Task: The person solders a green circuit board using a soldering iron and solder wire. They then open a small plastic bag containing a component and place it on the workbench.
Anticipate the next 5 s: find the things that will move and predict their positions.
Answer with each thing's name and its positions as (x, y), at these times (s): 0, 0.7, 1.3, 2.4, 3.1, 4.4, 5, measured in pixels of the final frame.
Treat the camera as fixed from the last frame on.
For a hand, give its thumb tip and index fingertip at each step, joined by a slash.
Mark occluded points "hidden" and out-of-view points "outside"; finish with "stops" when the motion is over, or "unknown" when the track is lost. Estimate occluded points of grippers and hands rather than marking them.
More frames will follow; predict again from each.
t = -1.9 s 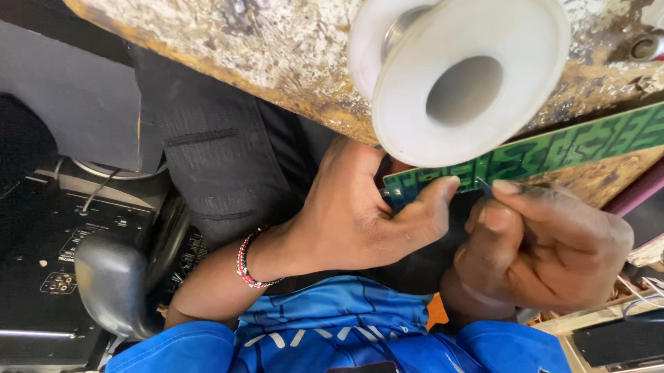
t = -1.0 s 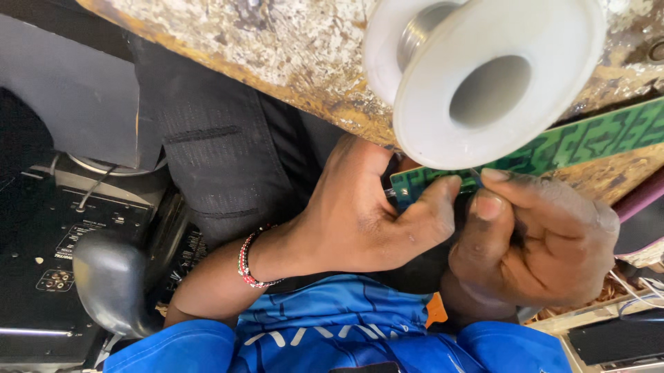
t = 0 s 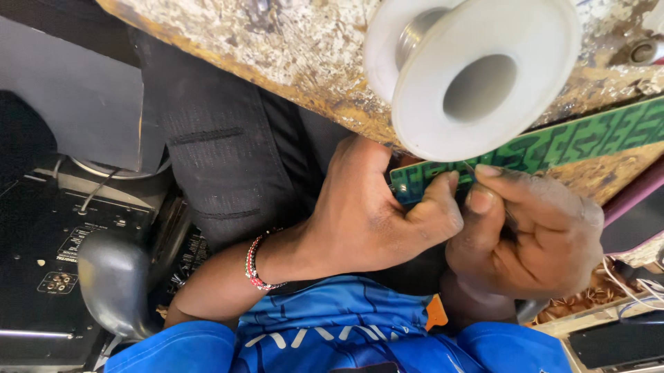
long green circuit board: (552, 145) (562, 148) (560, 143) (560, 165) (521, 92) (503, 105) (500, 109)
small metal blade: (470, 170) (471, 172) (469, 167) outside (455, 279) hidden hidden
left hand: (444, 187)/(401, 204) (447, 186)/(425, 186) (448, 180)/(424, 165) (453, 199)/(422, 180) (433, 126)/(427, 101) (336, 66)/(352, 58) (327, 78)/(344, 76)
right hand: (487, 194)/(492, 177) (487, 187)/(489, 173) (488, 191)/(496, 169) outside (452, 290)/(444, 283) (398, 220)/(379, 213) (398, 214)/(380, 202)

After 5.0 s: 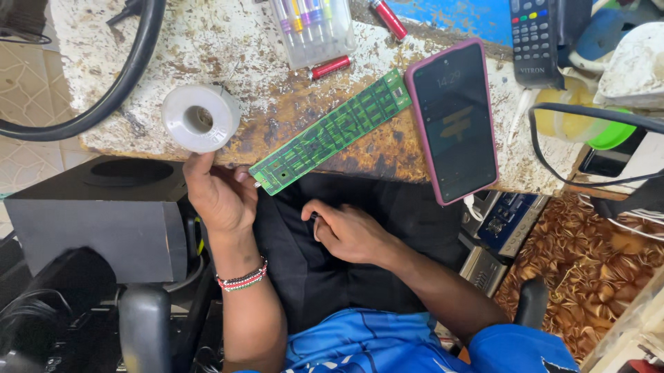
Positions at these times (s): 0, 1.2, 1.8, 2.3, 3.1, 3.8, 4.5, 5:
long green circuit board: (332, 133) (331, 133) (323, 132) (313, 129) (312, 129) stops
left hand: (207, 156)/(220, 152) (264, 176)/(272, 167) (281, 174)/(283, 162) (284, 172)/(261, 191) (275, 168)/(279, 139) (274, 167)/(279, 143) (273, 167)/(281, 146) (271, 167)/(275, 138)
right hand: (322, 230)/(308, 226) (312, 234)/(288, 230) (294, 162)/(306, 157) (292, 163)/(309, 156) (296, 163)/(314, 155) (302, 162)/(314, 155) stops

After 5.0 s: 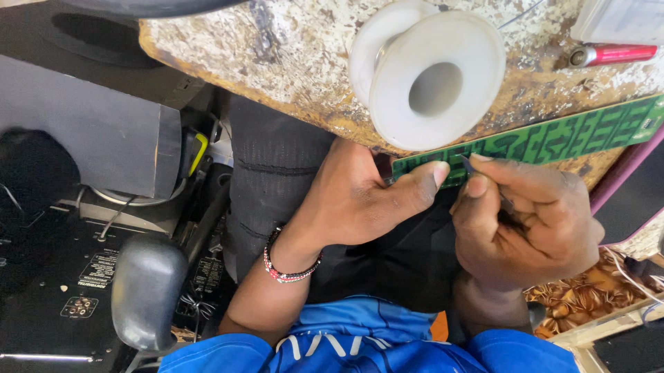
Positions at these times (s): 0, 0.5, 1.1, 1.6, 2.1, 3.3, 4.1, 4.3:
small metal blade: (467, 166) (466, 165) (465, 164) (465, 164) (465, 165) (462, 164) (542, 190) (507, 171)
left hand: (441, 172)/(444, 119) (442, 172)/(444, 116) (441, 173)/(441, 117) (441, 172)/(441, 121) (448, 174)/(445, 137) (451, 174)/(451, 135) (450, 177)/(418, 184) (448, 177)/(441, 162)
right hand: (482, 173)/(487, 161) (480, 173)/(485, 162) (480, 177)/(480, 159) (477, 172)/(480, 162) (477, 176)/(476, 165) (475, 174)/(477, 164) (555, 227)/(565, 201) (515, 199)/(525, 175)

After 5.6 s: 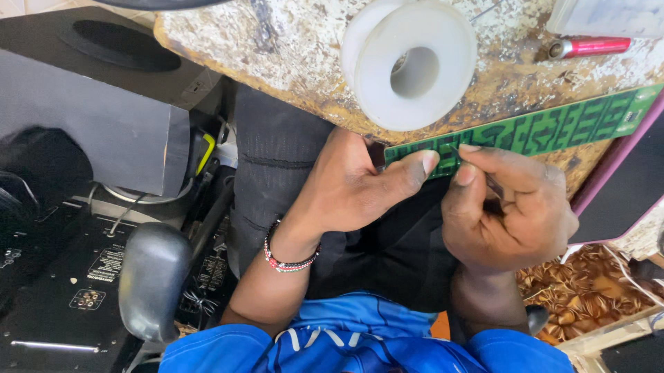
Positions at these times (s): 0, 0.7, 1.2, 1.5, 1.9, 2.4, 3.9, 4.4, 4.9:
small metal blade: (456, 154) (455, 153) (533, 176) (503, 157) (640, 170) hidden (534, 159) (473, 150) (474, 151)
left hand: (434, 158)/(440, 118) (433, 160)/(437, 116) (435, 161)/(433, 134) (435, 161)/(425, 143) (436, 162)/(434, 113) (434, 163)/(434, 139) (431, 162)/(433, 118) (433, 161)/(434, 126) (432, 163)/(430, 127)
right hand: (471, 166)/(473, 155) (468, 166)/(471, 152) (547, 201)/(561, 181) (515, 191)/(530, 168) (654, 204)/(640, 165) (633, 191)/(626, 172) (550, 178)/(557, 169) (489, 164)/(490, 151) (489, 161)/(493, 150)

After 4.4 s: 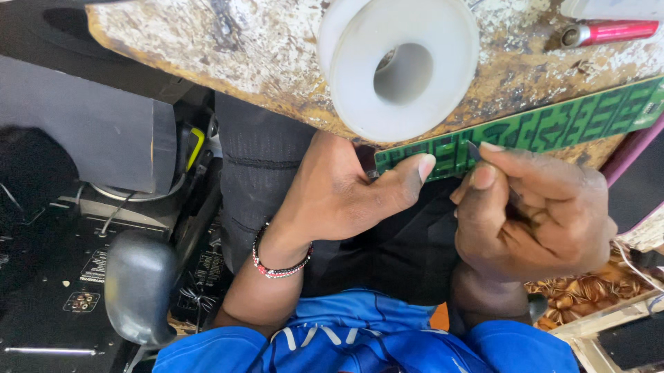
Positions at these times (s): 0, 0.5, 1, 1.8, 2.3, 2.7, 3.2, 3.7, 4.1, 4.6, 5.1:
small metal blade: (473, 151) (474, 150) (473, 148) (473, 149) (472, 148) (474, 147) (473, 147) (475, 147) (526, 148) (470, 168) (462, 166)
left hand: (428, 164)/(430, 123) (427, 166)/(426, 124) (428, 164)/(424, 119) (429, 165)/(427, 128) (429, 164)/(425, 129) (428, 165)/(427, 128) (429, 165)/(427, 112) (428, 163)/(428, 115) (427, 163)/(434, 118) (426, 166)/(423, 112) (427, 169)/(419, 153)
right hand: (491, 168)/(492, 151) (490, 164)/(495, 149) (481, 171)/(494, 151) (485, 170)/(496, 155) (485, 171)/(495, 150) (487, 168)/(494, 150) (483, 172)/(498, 152) (485, 167)/(493, 150) (522, 195)/(562, 167) (483, 197)/(489, 174) (479, 188)/(487, 171)

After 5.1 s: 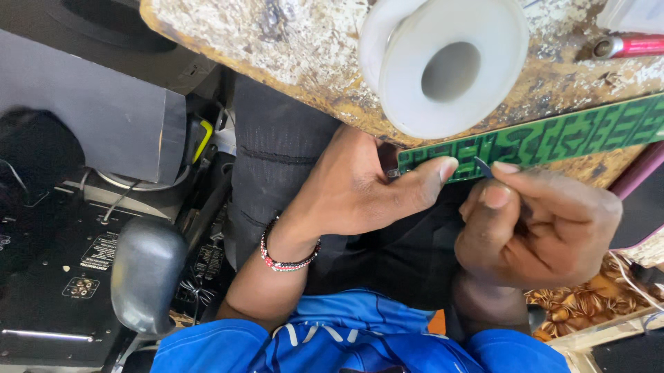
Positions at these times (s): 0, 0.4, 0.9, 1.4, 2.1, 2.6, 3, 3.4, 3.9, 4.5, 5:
small metal blade: (485, 169) (526, 209) (468, 162) stops
left hand: (450, 170)/(441, 155) (442, 176)/(407, 179) (442, 166)/(452, 140) (445, 168)/(449, 150) (444, 165)/(455, 131) (445, 168)/(452, 137) (445, 167)/(443, 156) (445, 166)/(451, 140) (448, 167)/(439, 164) (445, 166)/(453, 127) (448, 165)/(456, 128)
right hand: (503, 191)/(508, 176) (432, 296)/(565, 205) (479, 181)/(484, 167) stops

